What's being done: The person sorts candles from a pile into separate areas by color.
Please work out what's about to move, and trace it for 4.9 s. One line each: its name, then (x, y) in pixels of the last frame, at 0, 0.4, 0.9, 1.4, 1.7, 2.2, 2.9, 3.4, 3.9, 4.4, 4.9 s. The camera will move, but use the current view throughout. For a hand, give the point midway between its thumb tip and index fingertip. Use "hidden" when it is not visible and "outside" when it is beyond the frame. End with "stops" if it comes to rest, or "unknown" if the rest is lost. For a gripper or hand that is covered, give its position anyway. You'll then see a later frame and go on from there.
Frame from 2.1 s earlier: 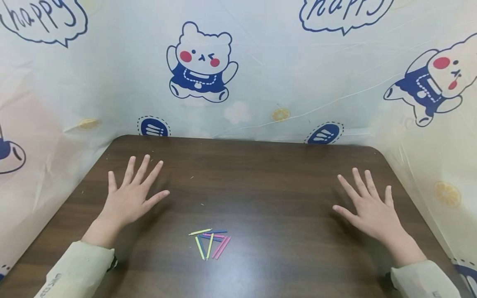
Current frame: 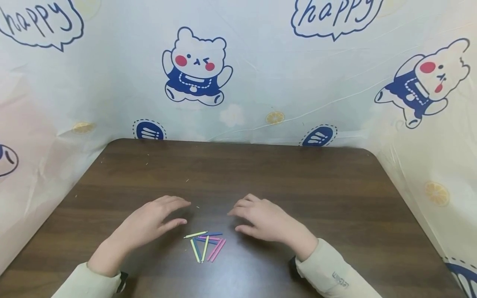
yellow candle: (205, 249) (205, 249) (205, 249) (205, 249) (206, 250) (207, 250) (205, 246) (213, 237) (227, 223) (240, 211) (250, 196)
left hand: (180, 214) (180, 220) (182, 228) (182, 235) (183, 236) (182, 234) (182, 233) (182, 231) stops
right hand: (225, 223) (209, 236) (200, 243) (200, 245) (201, 243) (203, 242) (207, 241) (215, 233) (229, 220) (242, 207) (251, 195)

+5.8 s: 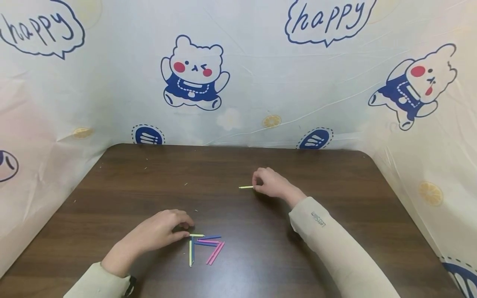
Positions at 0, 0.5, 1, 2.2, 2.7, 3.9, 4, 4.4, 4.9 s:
right hand: (248, 188) (248, 188) (248, 188) (247, 198) (239, 213) (211, 241) (208, 243) (203, 250) (202, 254)

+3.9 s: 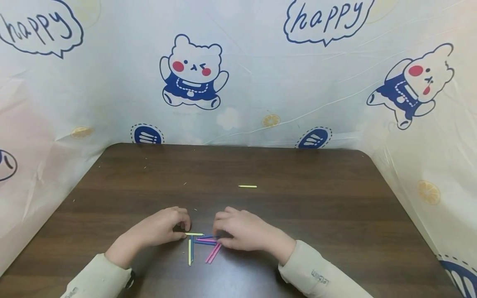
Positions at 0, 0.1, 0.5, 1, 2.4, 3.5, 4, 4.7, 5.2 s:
yellow candle: (194, 234) (194, 234) (194, 233) (192, 231) (208, 208) (230, 196) (236, 191) (247, 181) (248, 183)
left hand: (180, 235) (180, 235) (178, 235) (175, 232) (191, 209) (214, 196) (221, 191) (232, 181) (232, 183)
right hand: (210, 240) (207, 242) (202, 249) (202, 253) (201, 257) stops

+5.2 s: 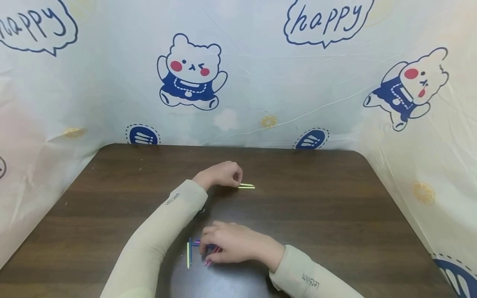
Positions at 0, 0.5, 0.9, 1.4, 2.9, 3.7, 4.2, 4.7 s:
yellow candle: (188, 255) (188, 255) (188, 255) (188, 255) (188, 254) (196, 251) (204, 248) (214, 240)
left hand: (231, 184) (225, 184) (211, 182) (198, 186) (180, 205) (178, 214) (182, 220) (185, 223)
right hand: (197, 259) (198, 257) (198, 250) (189, 246) (187, 251) (195, 249) (203, 245) (214, 237)

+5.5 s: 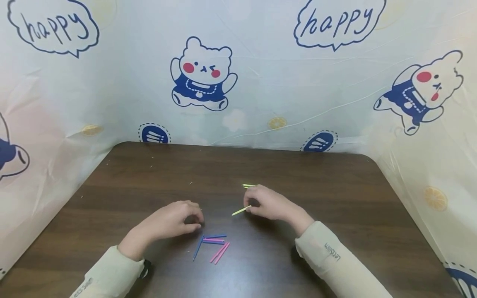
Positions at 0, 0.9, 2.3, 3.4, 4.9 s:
yellow candle: (241, 211) (250, 194) (254, 190) stops
blue candle: (199, 248) (199, 248) (200, 250) (200, 240) (198, 236)
left hand: (193, 226) (190, 236) (190, 244) (188, 246) (183, 237)
right hand: (240, 210) (250, 195) (255, 189) (245, 201) (230, 222)

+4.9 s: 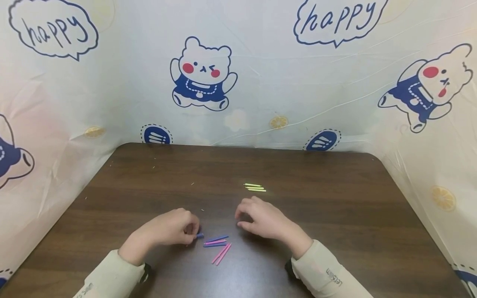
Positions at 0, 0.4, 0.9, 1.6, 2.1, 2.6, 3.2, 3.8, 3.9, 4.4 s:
blue candle: (198, 237) (198, 230) (201, 220) (208, 202) (213, 196) (216, 188) (220, 184) stops
left hand: (184, 238) (185, 231) (189, 222) (198, 205) (203, 198) (207, 190) (210, 186) stops
right hand: (231, 223) (228, 228) (225, 231) (222, 235) (221, 238) stops

